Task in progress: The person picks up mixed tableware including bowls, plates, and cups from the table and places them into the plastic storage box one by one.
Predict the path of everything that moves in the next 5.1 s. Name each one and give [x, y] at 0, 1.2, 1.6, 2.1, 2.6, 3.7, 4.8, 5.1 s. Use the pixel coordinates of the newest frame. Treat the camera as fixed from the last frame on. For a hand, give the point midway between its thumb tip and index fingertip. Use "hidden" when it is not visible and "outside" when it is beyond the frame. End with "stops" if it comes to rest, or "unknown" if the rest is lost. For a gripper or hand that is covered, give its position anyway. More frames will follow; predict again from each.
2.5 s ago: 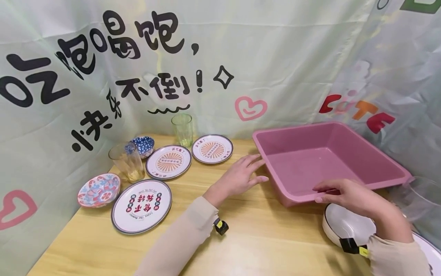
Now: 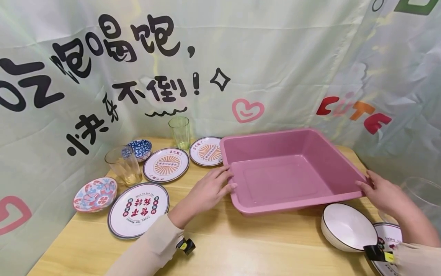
pink plastic storage box: [290, 170] [260, 181] [253, 184] [251, 189] stops
left hand: [239, 179] [199, 180] [192, 179] [190, 182] [190, 179] [184, 155] [189, 148] [192, 150]
right hand: [366, 177] [333, 187] [324, 189] [322, 192] [321, 185] [319, 185] stops

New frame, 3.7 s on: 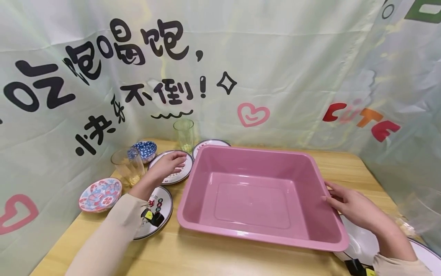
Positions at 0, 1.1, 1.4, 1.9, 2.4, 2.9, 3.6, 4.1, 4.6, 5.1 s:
white plate with orange sunburst: [209, 143] [209, 143] [209, 143] [212, 145] [211, 143] [206, 138] [199, 125] [206, 117] [224, 126] [243, 141]
left hand: [189, 158] [194, 151] [197, 153] [195, 157] [194, 149] [193, 134] [182, 117] [186, 111] [202, 118] [222, 133]
right hand: [325, 191] [324, 190] [324, 190] [325, 190] [325, 190] [325, 190] [331, 188] [322, 154] [297, 133] [279, 136]

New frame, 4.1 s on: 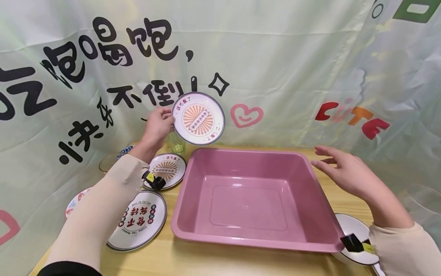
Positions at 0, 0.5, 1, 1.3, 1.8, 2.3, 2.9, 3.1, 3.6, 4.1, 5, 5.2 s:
white plate with orange sunburst: [198, 119] [217, 128] [237, 143] [244, 149] [247, 165] [241, 178] [234, 191] [231, 193] [231, 194] stops
left hand: [177, 114] [194, 121] [215, 135] [222, 141] [230, 148] [224, 164] [215, 177] [210, 176] [208, 178] [208, 179] [209, 177] [212, 176]
right hand: [317, 155] [292, 135] [273, 137] [272, 142] [275, 158] [267, 169] [259, 182] [257, 185] [256, 186] [255, 188] [256, 178] [257, 171]

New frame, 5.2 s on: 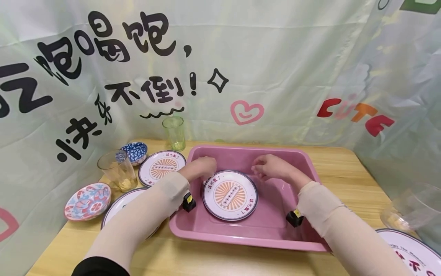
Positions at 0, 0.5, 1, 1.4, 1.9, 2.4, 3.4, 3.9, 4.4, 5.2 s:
white plate with red Chinese characters: [120, 207] [120, 207] [120, 207] [120, 207] [120, 207] [120, 207] [136, 219] [138, 223] [137, 226] [138, 220]
left hand: [211, 174] [225, 162] [207, 152] [179, 158] [160, 169] [145, 184] [141, 193] [143, 195] [140, 193] [132, 187]
right hand: [257, 169] [267, 154] [294, 155] [316, 158] [329, 175] [322, 182] stops

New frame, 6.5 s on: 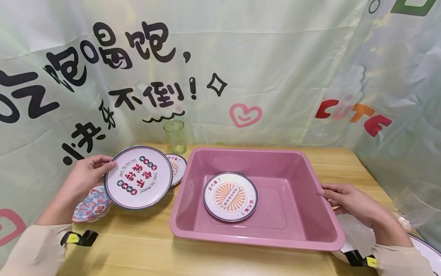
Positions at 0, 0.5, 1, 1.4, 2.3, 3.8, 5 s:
white plate with red Chinese characters: [138, 178] [139, 165] [151, 158] [162, 154] [193, 148] [237, 157] [237, 173]
left hand: [117, 163] [115, 155] [127, 147] [139, 143] [170, 135] [215, 143] [220, 159]
right hand: [323, 190] [323, 189] [323, 189] [324, 190] [323, 162] [266, 145] [263, 163]

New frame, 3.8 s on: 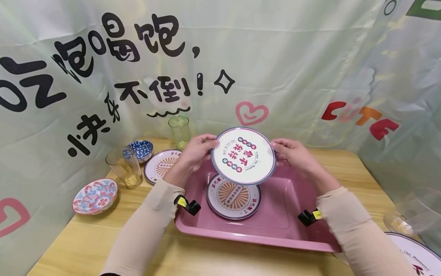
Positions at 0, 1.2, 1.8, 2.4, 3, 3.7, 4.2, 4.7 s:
white plate with red Chinese characters: [243, 156] [242, 171] [240, 182] [238, 188] [235, 191] [234, 192] stops
left hand: [222, 141] [225, 157] [224, 167] [220, 172] [216, 173] stops
right hand: [273, 145] [268, 163] [265, 172] [262, 178] [259, 182] [259, 183] [259, 184] [258, 188]

